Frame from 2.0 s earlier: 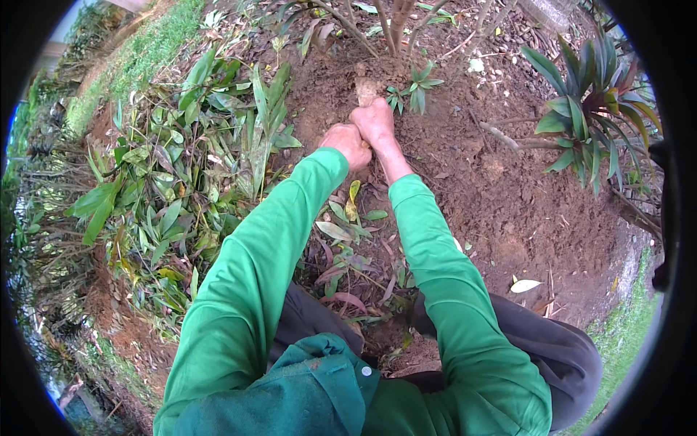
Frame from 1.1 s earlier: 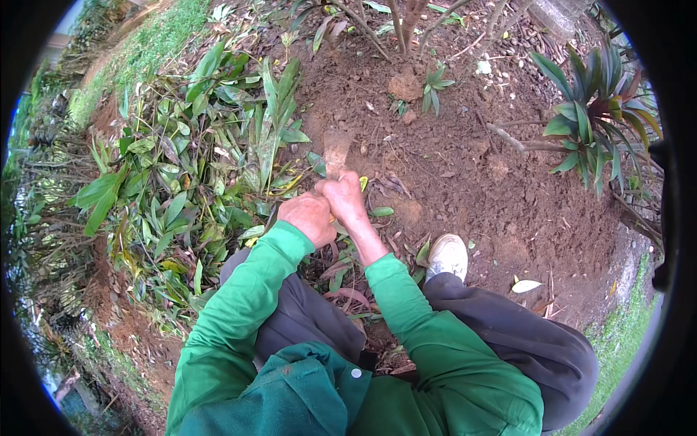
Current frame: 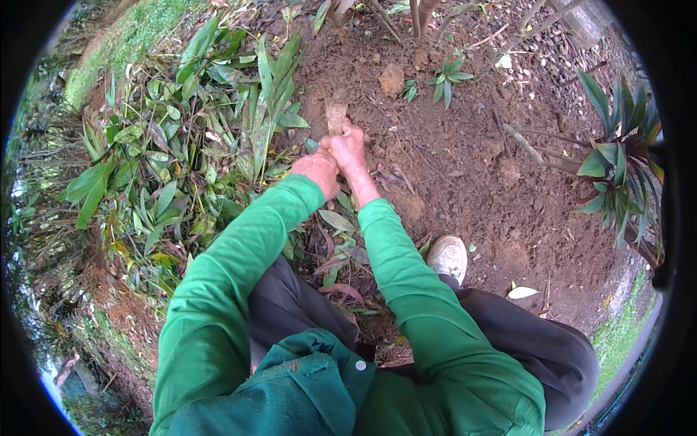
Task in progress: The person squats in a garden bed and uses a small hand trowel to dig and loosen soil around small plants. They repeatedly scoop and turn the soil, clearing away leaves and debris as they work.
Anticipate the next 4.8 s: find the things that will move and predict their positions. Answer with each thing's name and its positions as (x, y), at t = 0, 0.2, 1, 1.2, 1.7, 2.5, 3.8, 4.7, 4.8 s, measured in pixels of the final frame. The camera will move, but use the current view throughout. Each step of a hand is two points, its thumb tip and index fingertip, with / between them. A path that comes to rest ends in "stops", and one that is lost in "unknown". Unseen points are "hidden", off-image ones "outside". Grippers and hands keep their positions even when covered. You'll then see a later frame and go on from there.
hand trowel with orange handle: (337, 121) (335, 123) (336, 105) (337, 102) (335, 95) (335, 168) (377, 205) (388, 152) (401, 138)
left hand: (330, 182)/(323, 164) (328, 186)/(322, 165) (323, 172)/(316, 154) (320, 169)/(316, 154) (318, 154)/(314, 136) (319, 245)/(310, 228) (348, 266)/(345, 252) (350, 229)/(347, 208) (360, 214)/(356, 191)
right hand: (326, 142)/(331, 132) (323, 144)/(330, 131) (326, 131)/(332, 124) (324, 128)/(328, 128) (323, 115)/(328, 106) (321, 195)/(327, 195) (363, 222)/(367, 216) (367, 177)/(378, 163) (375, 166)/(388, 152)

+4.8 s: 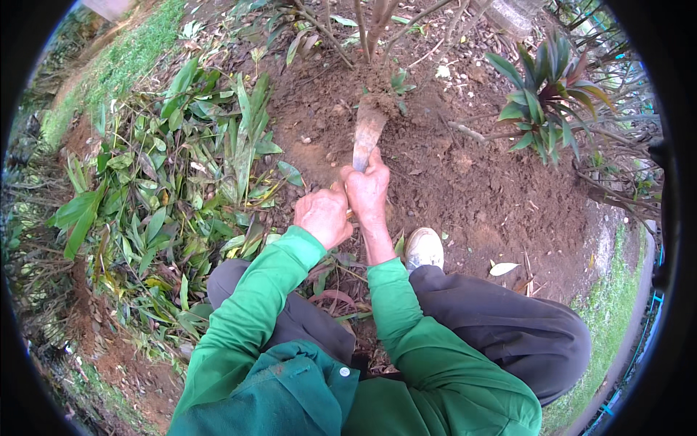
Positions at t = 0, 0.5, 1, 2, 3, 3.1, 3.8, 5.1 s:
hand trowel with orange handle: (364, 147) (340, 209) hidden hidden hidden hidden hidden (376, 200)
left hand: (338, 217)/(332, 198) (332, 231)/(326, 220) (344, 220)/(337, 217) (344, 228)/(341, 210) (346, 228)/(341, 212) (346, 228)/(341, 213) (330, 235)/(330, 219) (390, 192)/(385, 169)
right hand: (345, 174)/(354, 162) (327, 197)/(329, 193) (322, 183)/(334, 180) (338, 199)/(350, 195) (342, 203)/(352, 201) (342, 202)/(351, 201) (326, 196)/(334, 198) (382, 169)/(377, 169)

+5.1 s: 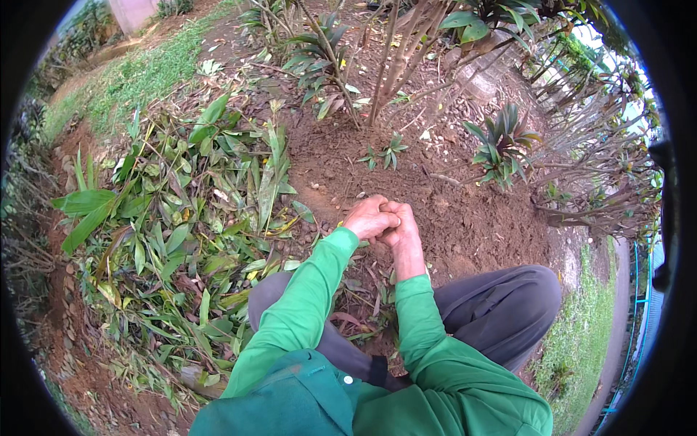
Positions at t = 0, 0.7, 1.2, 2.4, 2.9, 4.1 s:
hand trowel with orange handle: (381, 231) (415, 201) (410, 217) (410, 225) (414, 234) (394, 238)
left hand: (396, 221)/(388, 207) (413, 205)/(395, 200) (409, 222)/(397, 213) (404, 233)/(396, 221) (409, 243)/(392, 227) (395, 251)/(379, 229)
right hand: (385, 207)/(381, 207) (402, 200)/(396, 199) (399, 215)/(396, 211) (398, 220)/(395, 215) (399, 221)/(394, 219) (381, 215)/(379, 216)

